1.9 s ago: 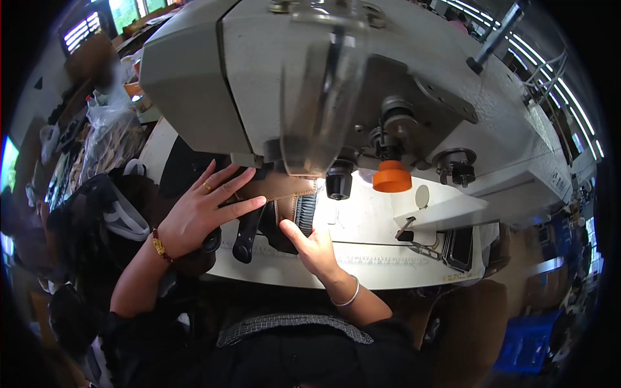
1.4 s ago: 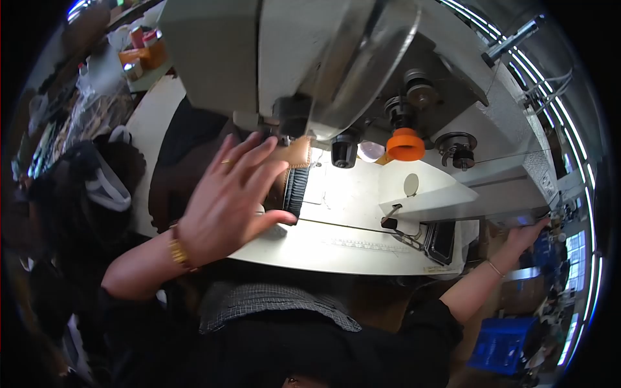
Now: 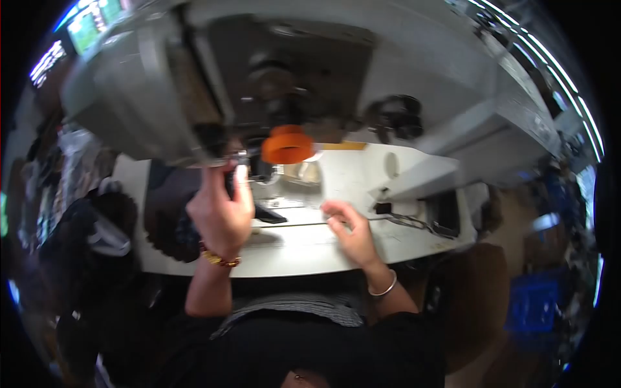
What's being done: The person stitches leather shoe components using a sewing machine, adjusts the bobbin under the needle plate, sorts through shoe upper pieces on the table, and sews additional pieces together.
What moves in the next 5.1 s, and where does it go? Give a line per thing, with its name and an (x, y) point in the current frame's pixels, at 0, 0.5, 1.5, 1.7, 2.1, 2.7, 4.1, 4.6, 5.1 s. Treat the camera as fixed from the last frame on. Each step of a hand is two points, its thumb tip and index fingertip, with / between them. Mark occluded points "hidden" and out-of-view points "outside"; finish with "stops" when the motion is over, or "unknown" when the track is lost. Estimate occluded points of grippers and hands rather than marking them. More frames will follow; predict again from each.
brown and black boot upper with buckle straps: (189, 199) (180, 202) (171, 202) (171, 202) (174, 202) (175, 203) (185, 207) (188, 201) (181, 208)
metal tweezers: (408, 222) (399, 220) hidden hidden (266, 191) hidden (313, 166) (354, 160) (289, 177)
left hand: (239, 168)/(228, 159) (239, 170)/(226, 161) (239, 173)/(220, 161) (241, 175)/(222, 163) (240, 173)/(225, 165) (243, 172)/(226, 164) (246, 173)/(231, 166) (241, 172)/(229, 168) (252, 179)/(237, 169)
right hand: (326, 225)/(326, 202) (391, 230)/(391, 221) (268, 202)/(255, 166) (269, 199)/(255, 164) (270, 205)/(264, 167) (262, 205)/(262, 165) (279, 145)/(282, 148) (337, 161)/(336, 153) (278, 174)/(280, 155)

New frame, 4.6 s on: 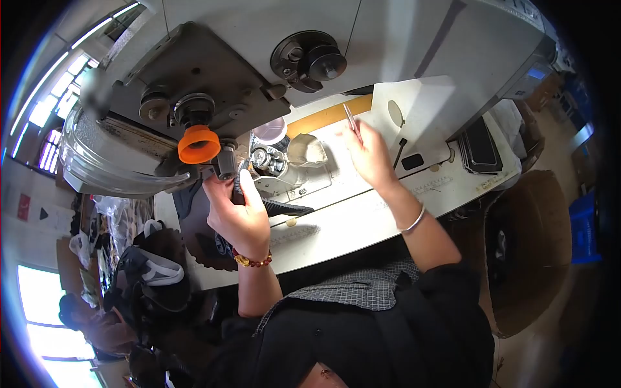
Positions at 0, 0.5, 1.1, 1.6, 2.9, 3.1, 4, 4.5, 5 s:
brown and black boot upper with buckle straps: (202, 215) (198, 223) (228, 203) (215, 210) (214, 207) (220, 209) (197, 225) (194, 232) (197, 226)
metal tweezers: (352, 121) (287, 161) (437, 158) (443, 168) stops
left hand: (240, 173)/(228, 174) (253, 176)/(235, 173) (188, 191)/(171, 195) (169, 191)/(155, 203) (167, 200)/(149, 208) (183, 205)/(176, 206) (233, 187)/(237, 180) (242, 186)/(231, 179) (243, 186)/(231, 182)
right hand: (338, 129)/(335, 121) (278, 163)/(274, 144) (437, 164)/(442, 147) (254, 180)/(257, 190) (268, 196)/(262, 183) (266, 195)/(260, 179) (260, 199)/(257, 197) (257, 194)/(253, 195) (262, 197)/(255, 181)

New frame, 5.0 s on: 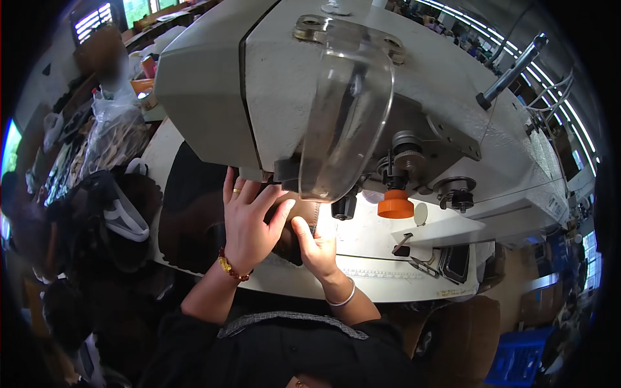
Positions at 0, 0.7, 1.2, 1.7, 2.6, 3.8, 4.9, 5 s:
left hand: (287, 204)/(281, 195) (287, 207)/(283, 195) (286, 203)/(284, 190) (287, 200)/(285, 190) (287, 201)/(284, 190) (283, 222)/(284, 203) (289, 225)/(288, 210) (289, 225)/(288, 211)
right hand: (294, 223)/(294, 204) (293, 223)/(294, 207) (293, 218)/(290, 227) (337, 238)/(342, 221) (342, 210)/(328, 194) (278, 244)/(272, 230) (281, 234)/(273, 226) (279, 236)/(273, 226)

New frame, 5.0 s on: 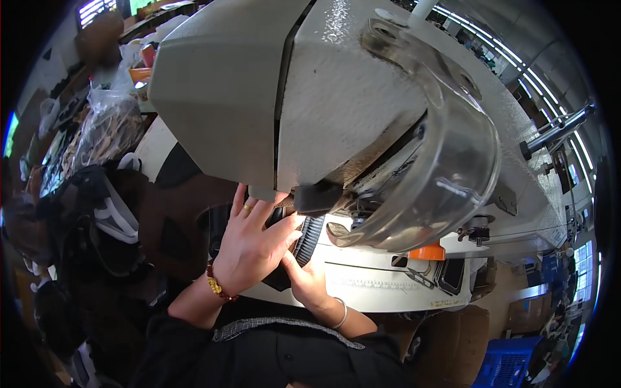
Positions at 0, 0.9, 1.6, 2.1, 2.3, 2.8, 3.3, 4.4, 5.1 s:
brown and black boot upper with buckle straps: (206, 215) (206, 213) (211, 248) (407, 371) hidden hidden hidden hidden hidden
black ribbed boot upper with grey lining: (105, 210) (105, 210) (105, 210) (105, 210) (105, 210) (80, 212) (113, 183) (255, 129) (233, 107)
left hand: (293, 238)/(293, 224) (285, 242)/(298, 223) (99, 249)/(86, 219) (289, 349)/(292, 307) (281, 314)/(302, 294) (111, 246)/(90, 254) (100, 240)/(98, 235) (242, 155)/(239, 159) (238, 109)/(235, 101)
right hand: (282, 249)/(276, 238) (286, 247)/(282, 232) (262, 298)/(256, 286) outside/(450, 383) outside (330, 314)/(319, 309) (266, 318)/(259, 292) (343, 233)/(336, 234) (366, 176)/(362, 172)

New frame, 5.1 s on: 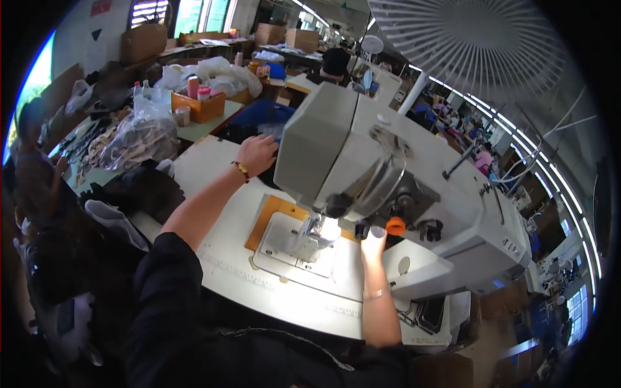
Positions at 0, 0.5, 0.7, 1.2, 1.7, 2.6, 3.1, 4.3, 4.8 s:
black ribbed boot upper with grey lining: (264, 155) (308, 220) (317, 223) (314, 229) (310, 223) (300, 221) (303, 220) (308, 213) (299, 205)
left hand: (276, 156)/(275, 150) (290, 224)/(307, 209) (288, 233)/(308, 217) (289, 257)/(306, 238) (294, 248)/(305, 236) (282, 241)/(299, 236) (295, 246)/(305, 238) (296, 227)/(306, 222) (299, 230)/(308, 220)
right hand: (362, 221)/(359, 219) (316, 198)/(315, 192) (321, 208)/(320, 201) (333, 230)/(332, 223) (329, 230)/(333, 221) (342, 244)/(337, 231) (315, 260)/(314, 250) (317, 239)/(319, 228) (286, 259)/(293, 238)

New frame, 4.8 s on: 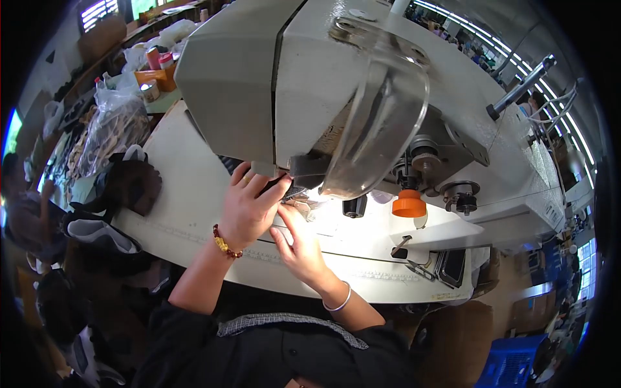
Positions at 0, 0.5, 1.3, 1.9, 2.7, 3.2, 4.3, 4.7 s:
black ribbed boot upper with grey lining: (257, 175) (220, 185) (247, 213) (282, 249) (250, 217) (257, 203) (252, 218) (249, 212)
left hand: (279, 195)/(287, 182) (284, 217)/(285, 192) (257, 295)/(266, 260) (288, 197)/(290, 182) (274, 176)/(288, 169) (239, 231)/(246, 166) (249, 237)/(258, 213) (245, 226)/(257, 201)
right hand: (272, 233)/(275, 205) (266, 238)/(265, 224) (297, 239)/(292, 223) (327, 233)/(321, 201) (300, 222)/(298, 217) (288, 219)/(291, 213) (304, 242)/(302, 246) (300, 235)/(296, 240)

